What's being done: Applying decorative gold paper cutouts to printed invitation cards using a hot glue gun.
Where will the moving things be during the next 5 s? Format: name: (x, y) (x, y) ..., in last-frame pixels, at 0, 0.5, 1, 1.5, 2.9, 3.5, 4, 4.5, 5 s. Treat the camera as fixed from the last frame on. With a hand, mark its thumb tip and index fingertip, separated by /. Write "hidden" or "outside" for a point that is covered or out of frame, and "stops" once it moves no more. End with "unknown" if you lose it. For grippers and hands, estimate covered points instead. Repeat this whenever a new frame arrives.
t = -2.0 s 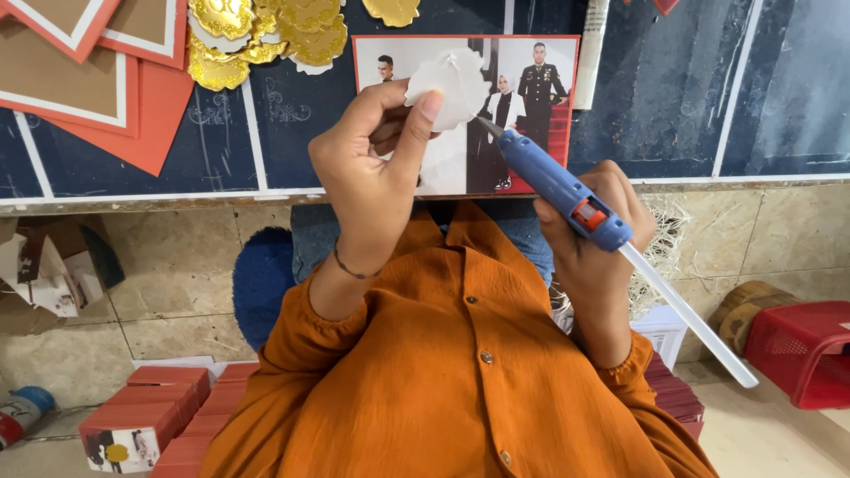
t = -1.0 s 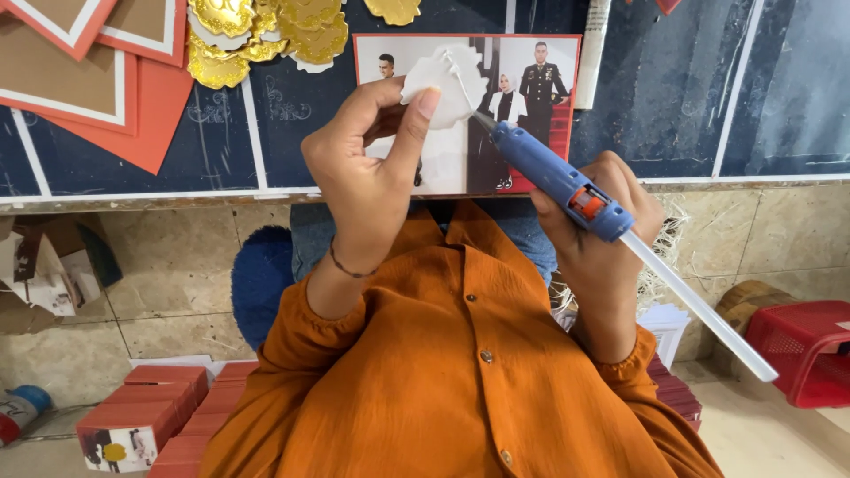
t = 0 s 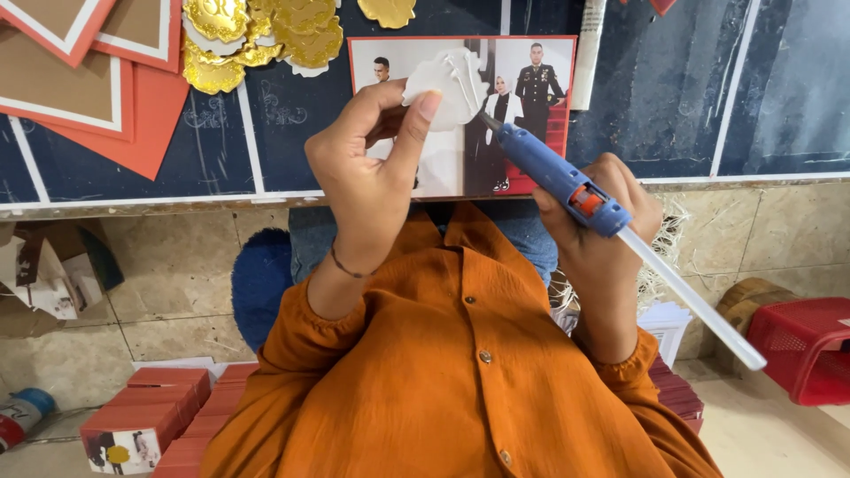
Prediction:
blue hot glue gun: (558, 179) (734, 62) (714, 70) stops
gold paper cutout: (446, 88) (457, 86) (465, 87) (476, 104) (464, 114) (476, 87) (479, 105) (481, 123) (562, 25)
red-bordered photo invitation card: (462, 125) (462, 125) (462, 125) (462, 125) (462, 125) (462, 125) (462, 125) (467, 116) (569, 38)
left hand: (429, 104)/(421, 100) (434, 103)/(432, 98) (469, 120)/(456, 110) (448, 107)/(437, 110) (447, 123)/(425, 137) (524, 53)/outside (582, 124)/outside (501, 71)/outside (234, 12)/(215, 9)
right hand: (541, 189)/(579, 204) (699, 116)/(745, 79) (479, 122)/(487, 122) (502, 119)/(503, 121) (487, 129)/(500, 140) (514, 129)/(513, 111) (597, 141)/(597, 132) (561, 151)/(576, 150) (729, 66)/(725, 27)

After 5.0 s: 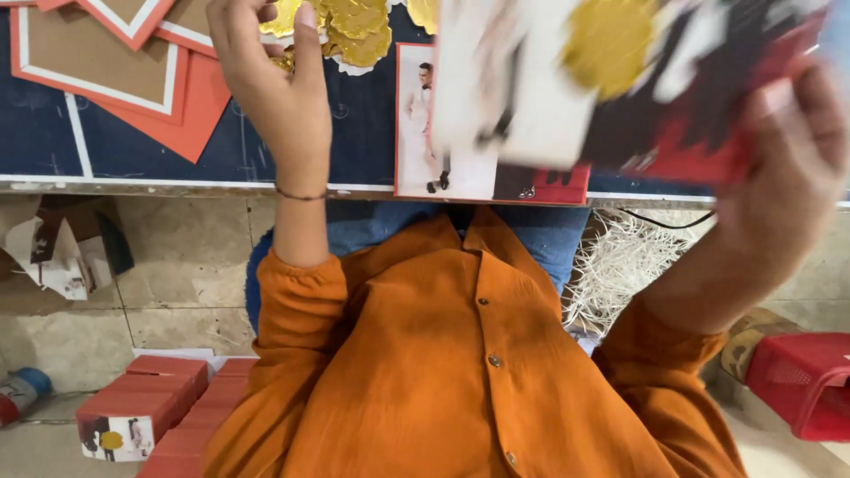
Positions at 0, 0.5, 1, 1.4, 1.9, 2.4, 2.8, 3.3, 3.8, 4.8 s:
blue hot glue gun: (748, 93) (748, 93) (748, 93) (748, 93) (777, 112) (595, 194) (598, 186) (582, 193) (602, 173) (739, 94)
gold paper cutout: hidden (349, 1) (531, 121) (539, 120) (533, 118) (526, 129) (523, 133) (496, 106) (505, 123) (486, 95)
left hand: (305, 6)/(287, 2) outside (525, 124)/(504, 91) (533, 131)/(518, 135) (516, 131)/(504, 129) (511, 141)/(499, 145) (511, 144)/(500, 145) (484, 124)/(471, 124) (493, 134)/(481, 130) (465, 112)/(460, 102)
right hand: (768, 88)/(765, 52) (810, 72)/(828, 35) (541, 140)/(551, 136) (634, 130)/(661, 109) (733, 156)/(756, 130) (584, 226)/(594, 198) (589, 210)/(598, 200) (578, 216)/(593, 207) (593, 204)/(612, 194) (717, 143)/(753, 106)

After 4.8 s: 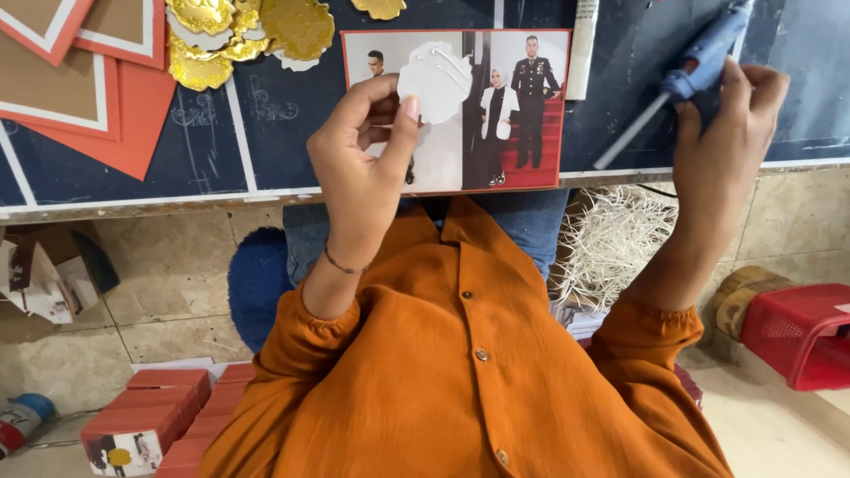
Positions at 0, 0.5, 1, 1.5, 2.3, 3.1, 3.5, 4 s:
gold paper cutout: (434, 82) (449, 96) (473, 101) (466, 110) (463, 114) (463, 115) (460, 113) hidden
left hand: (413, 103)/(408, 92) (442, 117)/(442, 127) (445, 107)/(431, 106) (441, 112)/(426, 126) (444, 116)/(424, 129) (444, 114)/(423, 132) (447, 117)/(411, 133) (558, 115)/(525, 5)
right hand: (689, 109)/(723, 68) (468, 123)/(477, 121) (498, 113)/(498, 119) (492, 119)/(499, 134) (489, 124)/(501, 139) (491, 125)/(504, 140) (482, 122)/(474, 96) (609, 117)/(601, 100)

